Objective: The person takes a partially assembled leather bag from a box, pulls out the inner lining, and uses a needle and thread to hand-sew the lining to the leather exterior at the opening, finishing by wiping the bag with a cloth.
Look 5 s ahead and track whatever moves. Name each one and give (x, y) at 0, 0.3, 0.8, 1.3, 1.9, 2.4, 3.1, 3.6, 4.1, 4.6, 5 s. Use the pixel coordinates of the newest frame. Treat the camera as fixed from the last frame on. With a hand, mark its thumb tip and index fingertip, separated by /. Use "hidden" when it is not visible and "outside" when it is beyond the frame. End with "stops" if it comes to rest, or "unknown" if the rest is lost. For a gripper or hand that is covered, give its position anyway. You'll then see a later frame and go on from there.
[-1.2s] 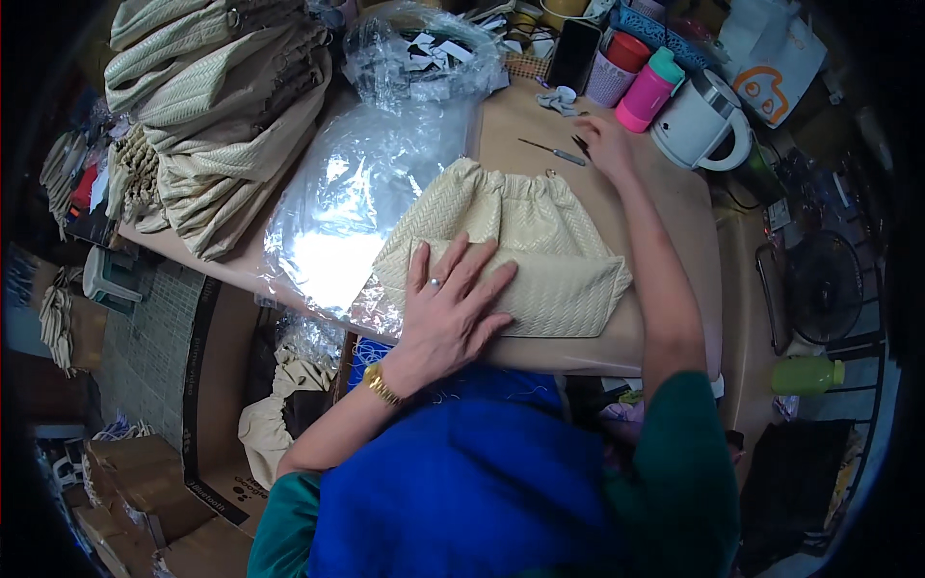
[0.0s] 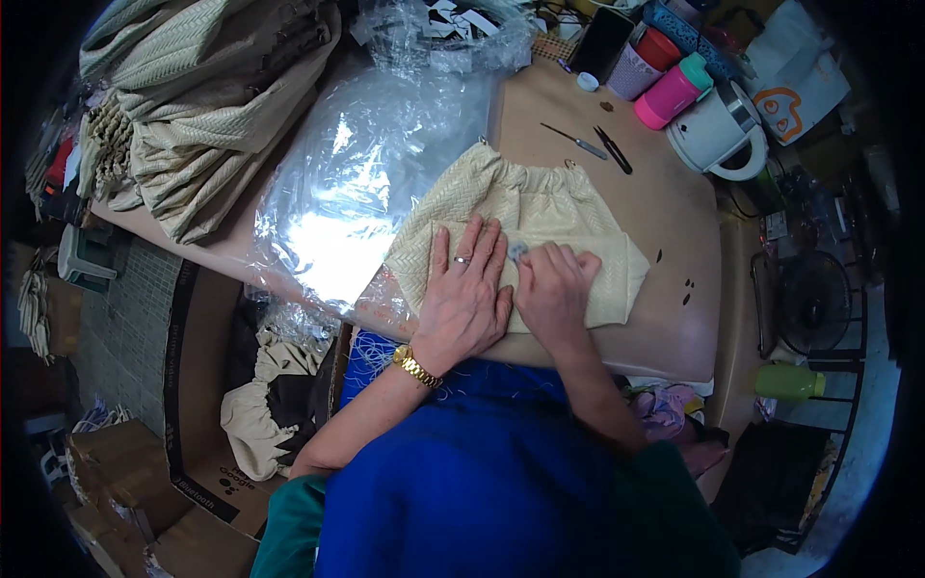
cream woven drawstring bag: (517, 243) (517, 243) (517, 243) (517, 243) (517, 243) (524, 252) (518, 252) (519, 262) (509, 252) stops
small grey cloth: (517, 253) (512, 213) (521, 308) (515, 311) (540, 134) (554, 138) stops
left hand: (508, 291)/(502, 237) (503, 282)/(502, 235) (492, 280)/(497, 233) (489, 279)/(494, 228) (495, 287)/(497, 229) (427, 289)/(429, 245) (506, 355)/(543, 289) (504, 373)/(557, 324) (513, 355)/(557, 321) (521, 350)/(559, 315) (494, 352)/(502, 286)
right hand: (524, 251)/(528, 257) (518, 219)/(524, 225) (525, 311)/(532, 318) (525, 309)/(529, 311) (552, 154)/(553, 148) (632, 285)/(638, 273) (606, 301)/(608, 283) (537, 234)/(529, 229) (521, 182)/(526, 171) (532, 179)/(532, 170) (528, 167)/(533, 165)

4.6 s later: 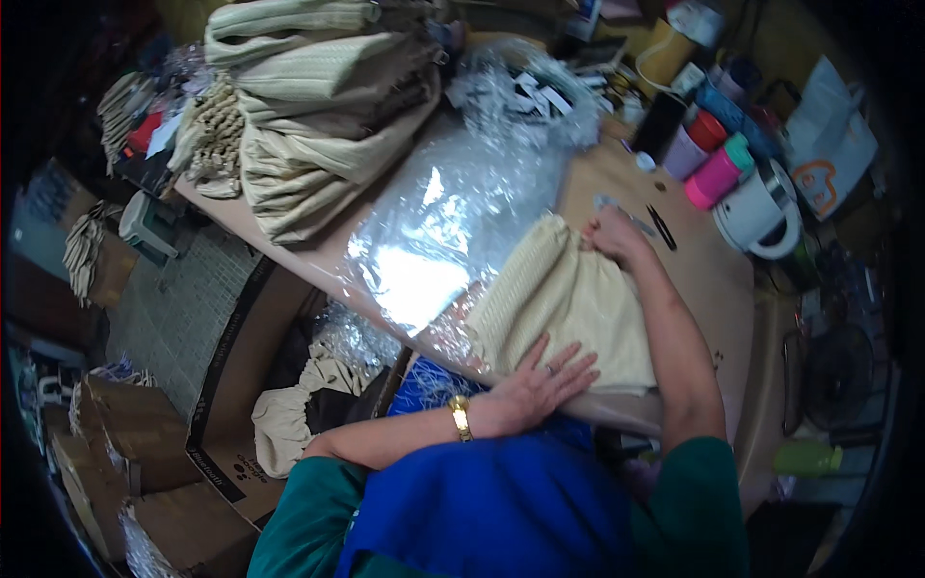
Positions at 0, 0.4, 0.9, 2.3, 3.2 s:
cream woven drawstring bag: (561, 306) (557, 309) (580, 306) (557, 309) (598, 309)
left hand: (557, 397)/(594, 369) (533, 393)/(549, 335) (475, 328)/(500, 314) (506, 337)/(497, 313) (489, 355)/(517, 357)
right hand: (586, 248)/(587, 240) (583, 236)/(588, 235) (629, 243)/(635, 235) (618, 390)/(610, 359) (677, 361)/(663, 335)

